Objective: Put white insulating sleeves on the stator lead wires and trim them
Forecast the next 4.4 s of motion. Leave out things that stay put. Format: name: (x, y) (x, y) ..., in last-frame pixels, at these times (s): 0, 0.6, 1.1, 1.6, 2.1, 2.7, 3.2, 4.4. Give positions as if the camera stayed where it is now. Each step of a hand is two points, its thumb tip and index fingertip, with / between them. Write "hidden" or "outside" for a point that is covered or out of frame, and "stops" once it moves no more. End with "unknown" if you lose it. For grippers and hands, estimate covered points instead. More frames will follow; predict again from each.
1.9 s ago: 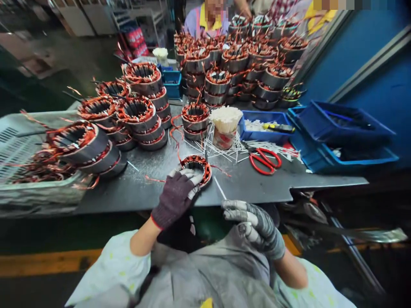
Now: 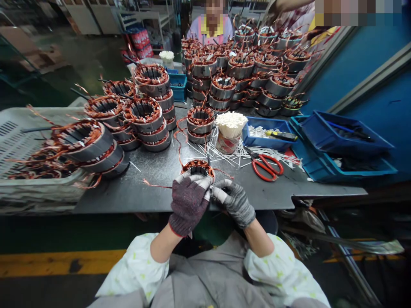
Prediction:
copper-wound stator: (197, 175) (198, 175) (197, 175) (197, 175) (197, 175) (207, 183) (201, 183) (199, 176)
left hand: (207, 190)/(212, 181) (208, 191)/(213, 182) (211, 191)/(215, 183) (209, 189)/(210, 184) (202, 192)/(202, 189) (200, 203)/(204, 197) (201, 203)/(209, 199) (202, 193)/(206, 187)
right hand: (213, 190)/(213, 191) (215, 190)/(216, 190) (219, 186)/(217, 191) (231, 180)/(226, 183) (218, 190)/(211, 195) (219, 196)/(211, 191) (213, 183)/(209, 182) (233, 222)/(231, 228)

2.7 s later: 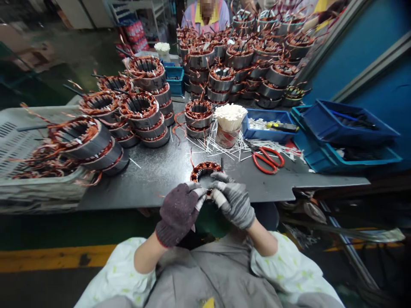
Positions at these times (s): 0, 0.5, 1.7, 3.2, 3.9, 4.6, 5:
copper-wound stator: (207, 178) (200, 178) (199, 171) (200, 171) (198, 170) (198, 170) (195, 174)
white insulating sleeve: hidden hidden (219, 193) (213, 185) (214, 183) (225, 189) (231, 167)
left hand: (200, 197)/(203, 191) (200, 197)/(209, 193) (201, 187)/(206, 181) (206, 182)/(209, 177) (208, 188)/(212, 181) (187, 190)/(195, 180) (193, 192)/(202, 186)
right hand: (218, 190)/(211, 185) (212, 177)/(208, 176) (233, 215)/(231, 221) (216, 185)/(217, 186) (212, 186)/(209, 184) (208, 186)/(201, 178) (212, 179)/(208, 173)

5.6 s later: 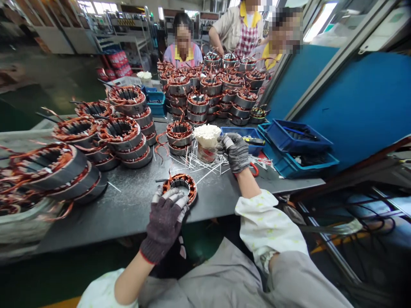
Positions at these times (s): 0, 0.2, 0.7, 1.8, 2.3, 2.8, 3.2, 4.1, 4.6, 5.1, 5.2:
copper-wound stator: (179, 191) (181, 189) (183, 188) (183, 188) (182, 188) (181, 189) (181, 189) (188, 197) (177, 194) stops
red-handled scissors: (254, 169) (254, 169) (254, 169) (254, 169) (254, 169) (254, 169) (254, 169) (254, 169) (238, 171) (255, 174) (255, 180)
white insulating sleeve: (220, 139) (222, 146) (206, 197) (195, 210) (199, 205) (202, 199) (205, 195) (228, 189) (211, 182) hidden hidden
left hand: (183, 207)/(189, 200) (186, 202)/(187, 195) (185, 206)/(190, 196) (186, 206)/(190, 196) (186, 201)/(187, 193) (187, 207)/(190, 199) (188, 202)/(190, 197) (192, 218)/(192, 212) (180, 205)/(178, 199) (187, 192)/(182, 193) (184, 198)/(181, 192)
right hand: (222, 136)/(222, 139) (226, 146)/(227, 142) (229, 230)/(215, 225) (208, 235)/(197, 234) (199, 211)/(196, 205) (193, 203)/(191, 202) (209, 191)/(203, 195) (199, 198)/(193, 200) (236, 173)/(241, 169) (247, 180)/(248, 176) (243, 185)/(244, 180)

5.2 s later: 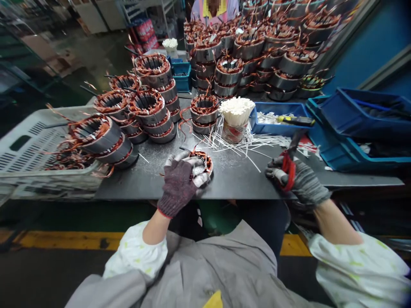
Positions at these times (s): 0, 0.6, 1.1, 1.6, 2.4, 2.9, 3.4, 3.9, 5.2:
copper-wound stator: (197, 167) (197, 166) (194, 166) (193, 168) (193, 162) (191, 168) (158, 187) (148, 152) (145, 152)
copper-wound stator: (204, 107) (204, 107) (204, 107) (204, 107) (204, 107) (204, 107) (204, 107) (204, 107) (202, 167)
red-handled scissors: (289, 164) (232, 180) (231, 173) (224, 184) (263, 153) (267, 155) stops
left hand: (204, 174)/(200, 168) (194, 178)/(195, 177) (195, 181)/(194, 176) (190, 182)/(190, 170) (203, 176)/(207, 166) (196, 182)/(194, 177) (171, 196)/(166, 196) (162, 162)/(157, 156) (191, 179)/(196, 167)
right hand: (272, 168)/(273, 163) (224, 183)/(231, 172) (223, 176)/(234, 171) (222, 193)/(227, 178) (263, 154)/(270, 150) (217, 178)/(213, 163) (164, 167)/(158, 166) (198, 161)/(193, 155) (230, 158)/(220, 152)

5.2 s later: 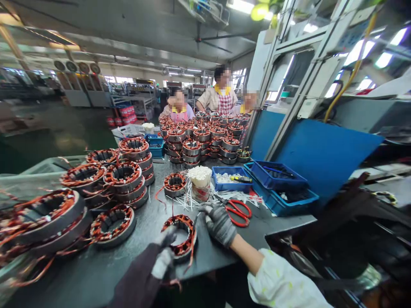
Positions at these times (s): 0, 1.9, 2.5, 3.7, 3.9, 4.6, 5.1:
copper-wound stator: (178, 236) (178, 235) (178, 232) (177, 229) (177, 227) (176, 234) (177, 229)
left hand: (166, 253)/(172, 237) (190, 304)/(196, 284) (181, 252)/(182, 232) (174, 243)/(183, 234) (175, 245)/(185, 237) (176, 254)/(186, 240) (176, 246)/(187, 233)
right hand: (204, 220)/(195, 214) (187, 248)/(180, 240) (177, 254)/(181, 247) (230, 212)/(229, 225) (223, 193)/(222, 194) (217, 179)/(216, 179) (217, 245)/(211, 246)

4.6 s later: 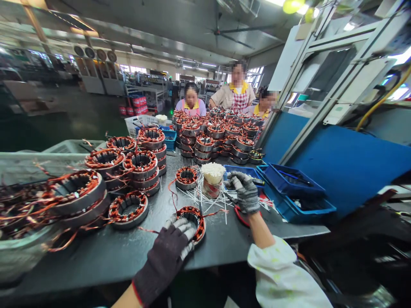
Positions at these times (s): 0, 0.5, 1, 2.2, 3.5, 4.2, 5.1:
copper-wound stator: (189, 225) (189, 220) (191, 218) (192, 218) (191, 217) (200, 229) (190, 238)
white insulating sleeve: hidden (216, 215) (217, 231) (203, 228) hidden (193, 225) hidden
left hand: (188, 244)/(198, 232) (188, 236)/(198, 226) (190, 239)/(196, 228) (199, 234)/(203, 224) (194, 238)/(194, 231) (192, 253)/(197, 243) (190, 264)/(203, 250)
right hand: (233, 177)/(230, 176) (230, 240)/(225, 241) (238, 271)/(231, 272) (206, 234)/(206, 237) (208, 227)/(202, 235) (211, 245)/(204, 234) (221, 182)/(222, 181)

